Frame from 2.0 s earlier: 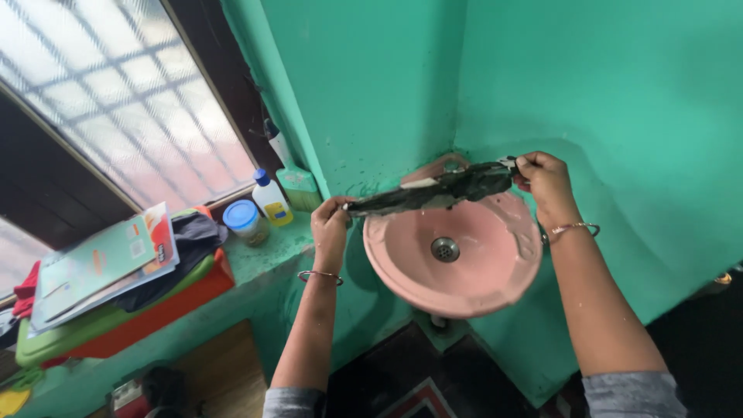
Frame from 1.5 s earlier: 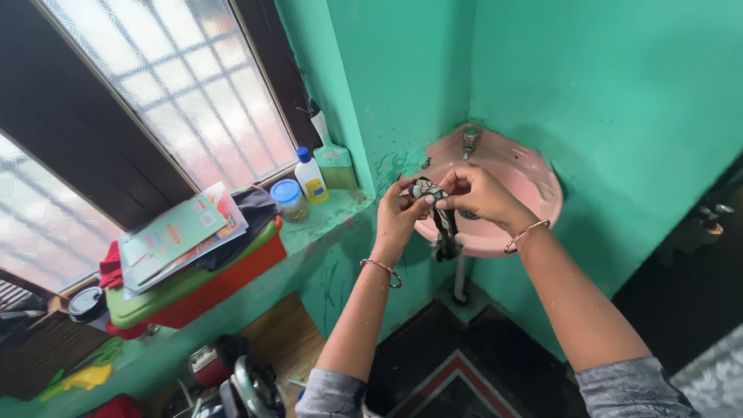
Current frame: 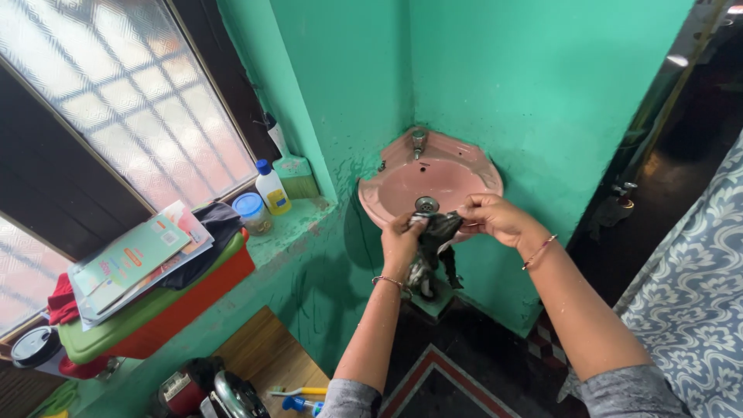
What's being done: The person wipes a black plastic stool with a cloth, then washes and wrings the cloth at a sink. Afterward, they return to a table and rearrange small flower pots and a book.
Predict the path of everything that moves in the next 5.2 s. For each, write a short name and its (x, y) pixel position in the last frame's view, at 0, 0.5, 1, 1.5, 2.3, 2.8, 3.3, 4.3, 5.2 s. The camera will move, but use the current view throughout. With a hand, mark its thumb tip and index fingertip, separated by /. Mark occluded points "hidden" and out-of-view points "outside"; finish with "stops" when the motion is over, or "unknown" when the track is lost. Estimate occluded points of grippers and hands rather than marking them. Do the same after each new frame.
black and green floral cloth: (432, 247) (443, 247) (427, 266) (429, 234) (417, 235) (425, 242) (427, 252) (421, 257) (414, 317)
left hand: (425, 222)/(422, 214) (421, 221)/(420, 230) (402, 211)/(427, 228) (373, 215)/(364, 218) (334, 198)/(328, 200) (332, 213)/(327, 204) (346, 205)/(348, 201) (358, 237)/(346, 232) (354, 267)/(355, 264)
right hand: (459, 208)/(465, 213) (456, 200)/(452, 201) (429, 223)/(429, 223) (464, 191)/(464, 188) (494, 173)/(487, 166) (508, 187)/(499, 179) (501, 206)/(488, 187) (507, 198)/(502, 194) (501, 244)/(492, 239)

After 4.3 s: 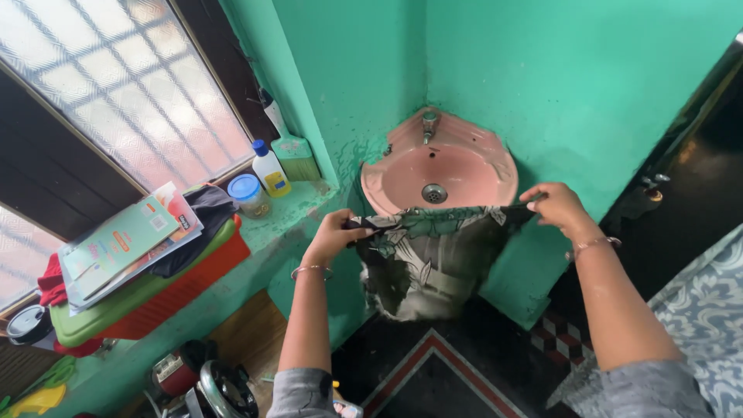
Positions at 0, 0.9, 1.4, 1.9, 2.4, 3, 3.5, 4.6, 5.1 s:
black and green floral cloth: (432, 258) (421, 316) (432, 262) (420, 266) (428, 240) (598, 348) stops
left hand: (369, 239)/(356, 233) (363, 268)/(363, 264) (363, 254)/(360, 252) (347, 202)/(344, 204) (354, 223)/(351, 209) (411, 242)/(411, 224) (559, 338)/(546, 358) outside outside
right hand: (529, 205)/(523, 200) (518, 252)/(508, 245) (519, 248)/(516, 249) (507, 180)/(506, 175) (499, 190)/(500, 179) (525, 245)/(519, 242) (631, 412)/(624, 403) unknown

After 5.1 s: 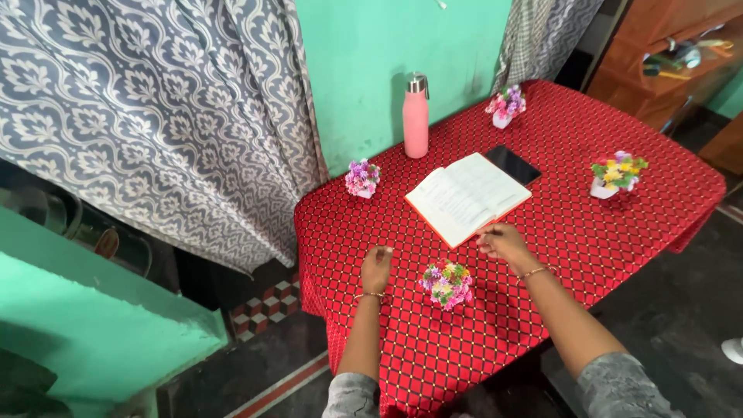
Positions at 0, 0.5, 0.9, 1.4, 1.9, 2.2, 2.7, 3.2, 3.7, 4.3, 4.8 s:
left hand: (390, 249)/(388, 250) (401, 233)/(397, 235) (434, 206)/(425, 205) (529, 261)/(503, 242) (522, 278)/(495, 260) (518, 299)/(490, 280) (470, 342)/(449, 330) (448, 358)/(401, 352) (451, 378)/(416, 356) (448, 371)/(416, 353) (465, 238)/(453, 232)
right hand: (484, 237)/(478, 235) (487, 204)/(481, 204) (505, 217)/(500, 217) (522, 261)/(506, 239) (543, 207)/(557, 189) (493, 279)/(480, 260) (531, 233)/(537, 209) (498, 310)/(485, 279) (541, 276)/(534, 249) (547, 276)/(539, 245) (536, 235)/(533, 231)

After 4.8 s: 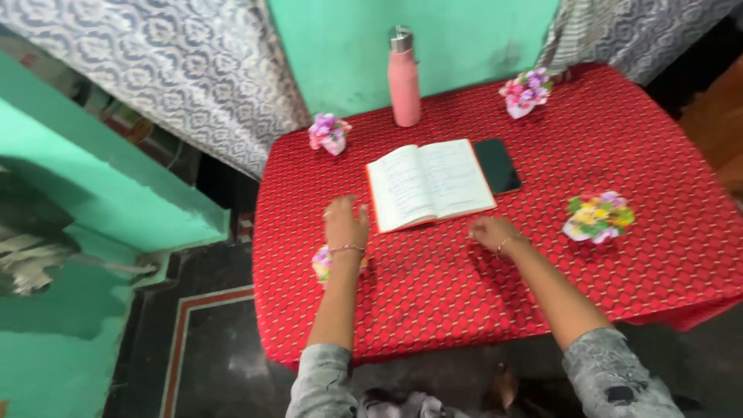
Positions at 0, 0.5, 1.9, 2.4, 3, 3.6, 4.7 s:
left hand: (363, 207)/(353, 197) (520, 229)/(522, 200) (549, 188)/(541, 174) (556, 138)/(550, 132) (549, 139)/(544, 132) (544, 142)/(538, 143) (474, 161)/(460, 147)
right hand: (470, 234)/(474, 229) (590, 169)/(601, 148) (624, 143)/(647, 132) (589, 130)/(579, 112) (555, 124)/(549, 107) (558, 125)/(555, 103) (541, 131)/(542, 127)

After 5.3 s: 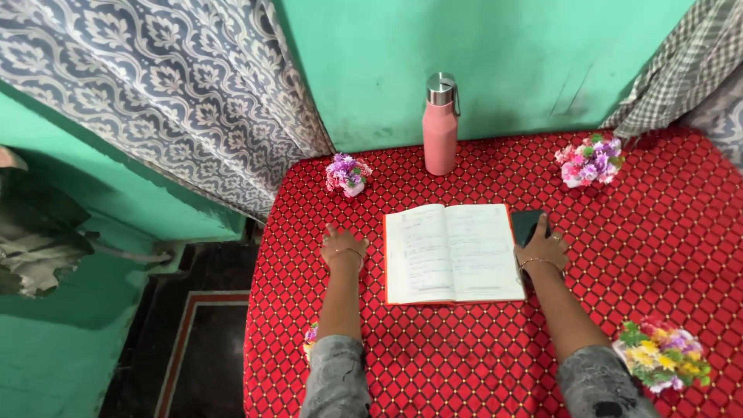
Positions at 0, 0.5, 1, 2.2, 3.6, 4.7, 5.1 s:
left hand: (367, 241)/(346, 236) (352, 255)/(336, 231) (357, 256)/(345, 230) (365, 273)/(361, 239) (293, 280)/(269, 268) (388, 291)/(375, 275) (393, 294)/(378, 276)
right hand: (512, 246)/(547, 212) (503, 247)/(543, 217) (507, 245)/(544, 217) (424, 258)/(428, 233) (442, 247)/(449, 230) (519, 262)/(551, 221) (524, 258)/(555, 221)

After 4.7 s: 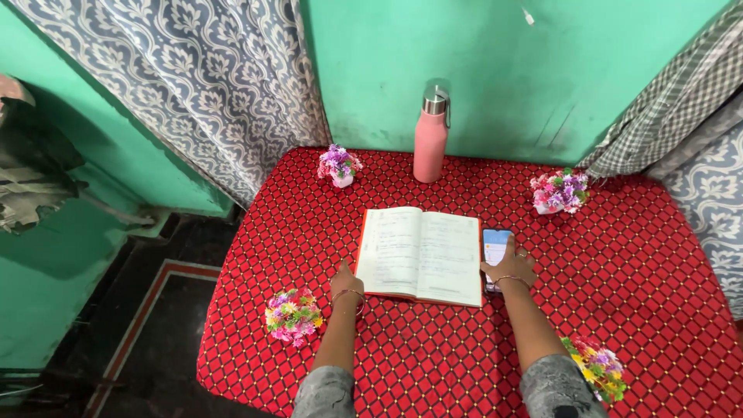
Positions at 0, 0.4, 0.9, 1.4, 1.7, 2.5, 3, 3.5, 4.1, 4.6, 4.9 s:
left hand: (351, 277)/(342, 260) (355, 280)/(344, 261) (372, 297)/(358, 275) (401, 342)/(389, 313) (423, 383)/(412, 349) (251, 414)/(219, 392) (300, 417)/(281, 372) (242, 405)/(213, 379) outside/(357, 385) outside/(440, 391) outside/(426, 394)
right hand: (478, 266)/(513, 233) (482, 263)/(517, 232) (491, 269)/(517, 248) (465, 317)/(487, 293) (423, 384)/(421, 352) (469, 410)/(505, 395) outside/(305, 385) (446, 404)/(478, 388) outside/(492, 400) outside/(476, 404) outside

